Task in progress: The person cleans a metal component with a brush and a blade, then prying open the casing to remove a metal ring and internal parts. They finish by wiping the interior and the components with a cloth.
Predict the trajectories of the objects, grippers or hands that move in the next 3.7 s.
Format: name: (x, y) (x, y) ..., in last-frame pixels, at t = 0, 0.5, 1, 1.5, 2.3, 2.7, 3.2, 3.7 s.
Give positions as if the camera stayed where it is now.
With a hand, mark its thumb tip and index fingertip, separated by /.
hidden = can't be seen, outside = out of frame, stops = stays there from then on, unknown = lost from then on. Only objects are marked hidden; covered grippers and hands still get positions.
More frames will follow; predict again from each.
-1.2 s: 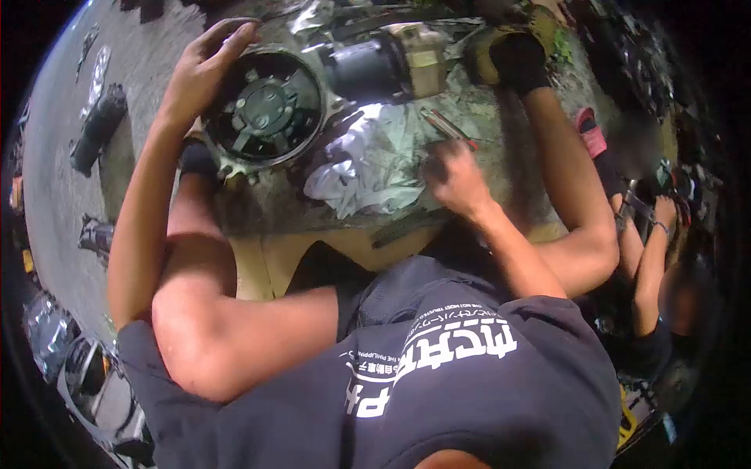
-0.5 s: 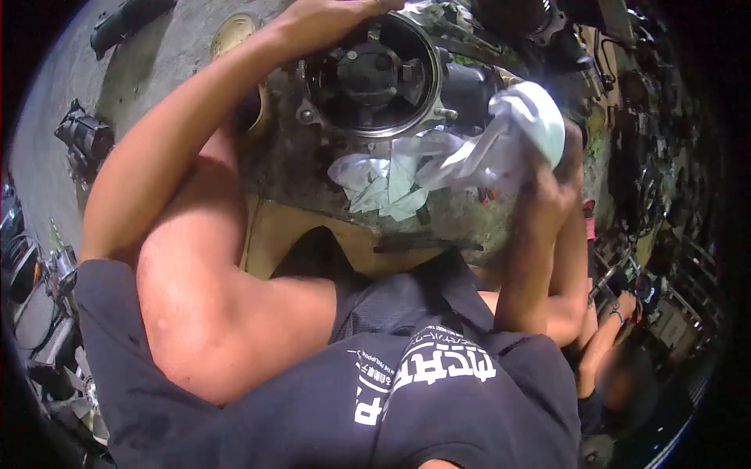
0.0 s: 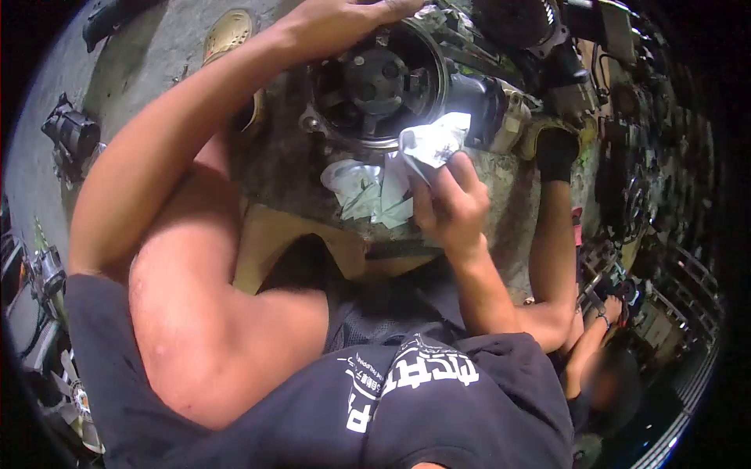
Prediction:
white stained cloth: (420, 158) (421, 153) (456, 193) (510, 170) (388, 168) (443, 181) (461, 192) (417, 178)
right hand: (428, 173)/(430, 150) (411, 178)/(414, 176) (483, 234)/(485, 211) (528, 195)/(548, 149) (395, 198)/(390, 148) (469, 192)/(460, 156) (481, 208)/(492, 181) (432, 154)/(438, 144)

